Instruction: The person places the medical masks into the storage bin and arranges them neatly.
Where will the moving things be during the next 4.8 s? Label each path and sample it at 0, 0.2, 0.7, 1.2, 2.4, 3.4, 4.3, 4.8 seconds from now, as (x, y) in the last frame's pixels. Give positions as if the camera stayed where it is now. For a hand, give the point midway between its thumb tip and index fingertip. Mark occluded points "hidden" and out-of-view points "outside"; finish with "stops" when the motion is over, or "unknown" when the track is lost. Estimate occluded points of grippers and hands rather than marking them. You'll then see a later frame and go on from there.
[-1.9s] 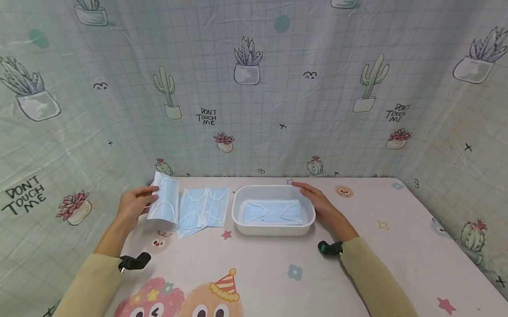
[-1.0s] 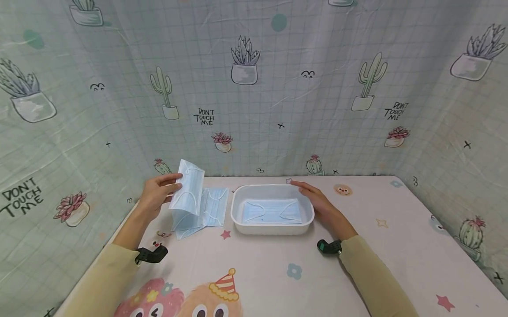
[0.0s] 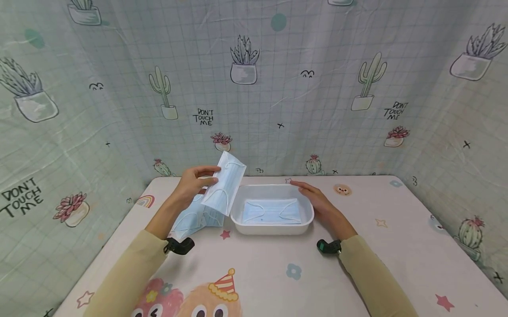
light blue medical mask: (225, 183) (231, 183) (243, 184) (256, 188) (271, 209) stops
left hand: (216, 175) (223, 173) (238, 175) (252, 178) (273, 199) (272, 198) (269, 198) (268, 192)

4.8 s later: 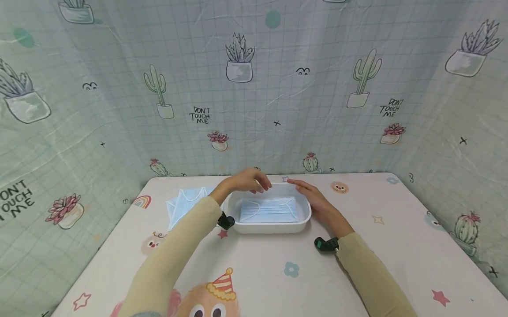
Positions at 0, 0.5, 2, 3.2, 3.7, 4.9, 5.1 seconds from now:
light blue medical mask: (186, 203) (186, 203) (186, 203) (186, 203) (186, 203) (178, 214) (177, 215)
left hand: (265, 190) (243, 182) (169, 200) (170, 210) (169, 210) (172, 207) (174, 208)

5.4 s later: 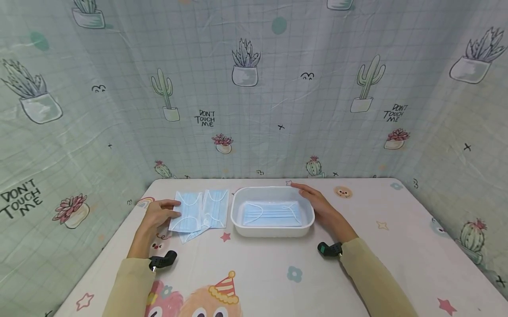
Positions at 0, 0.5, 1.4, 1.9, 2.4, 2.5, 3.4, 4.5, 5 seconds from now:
light blue medical mask: (186, 212) (185, 210) (189, 198) (197, 193) (205, 189) (207, 189) (228, 189) (252, 190) (262, 191)
left hand: (177, 211) (175, 209) (178, 194) (185, 188) (193, 185) (196, 185) (219, 183) (246, 182) (257, 182)

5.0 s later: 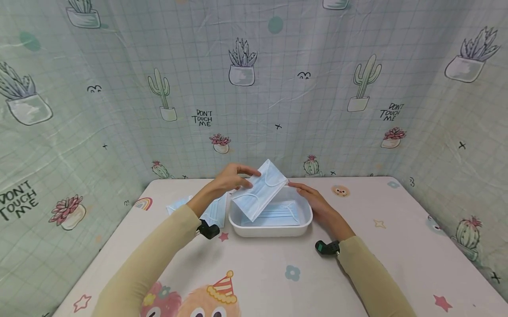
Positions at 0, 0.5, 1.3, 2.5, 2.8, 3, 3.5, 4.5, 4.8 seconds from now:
light blue medical mask: (260, 190) (266, 194) (273, 203) (271, 209) stops
left hand: (254, 181) (262, 184) (270, 192) (271, 198) (267, 198) (266, 197) (265, 200) (266, 197) (260, 188)

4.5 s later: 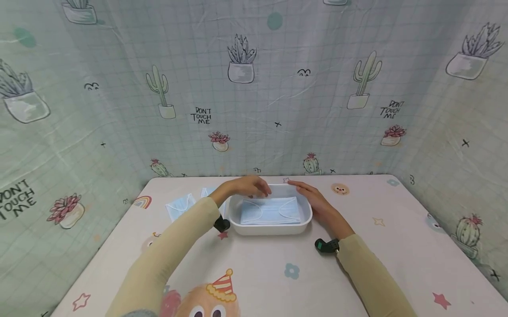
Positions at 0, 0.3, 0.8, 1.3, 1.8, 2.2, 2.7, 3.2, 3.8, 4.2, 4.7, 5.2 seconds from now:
light blue medical mask: (180, 207) (180, 207) (180, 207) (180, 207) (180, 207) (180, 207) (180, 207) (180, 207) (186, 223) (184, 221) (183, 217) (184, 214)
left hand: (266, 195) (259, 186) (236, 176) (212, 183) (180, 191) (167, 196) (165, 206) (167, 206) stops

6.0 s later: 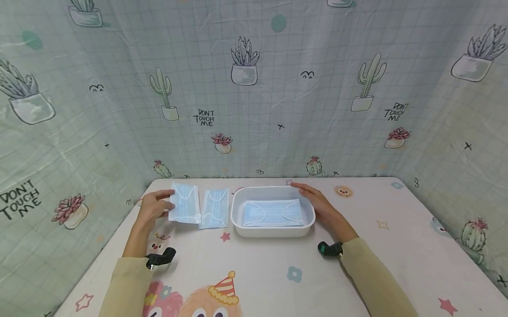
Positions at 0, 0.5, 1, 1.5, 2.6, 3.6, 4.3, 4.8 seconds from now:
light blue medical mask: (184, 203) (185, 199) (186, 196) (192, 192) (201, 188) (228, 190) (244, 187) (255, 189)
left hand: (170, 199) (171, 194) (172, 191) (177, 187) (187, 182) (216, 182) (237, 178) (250, 177)

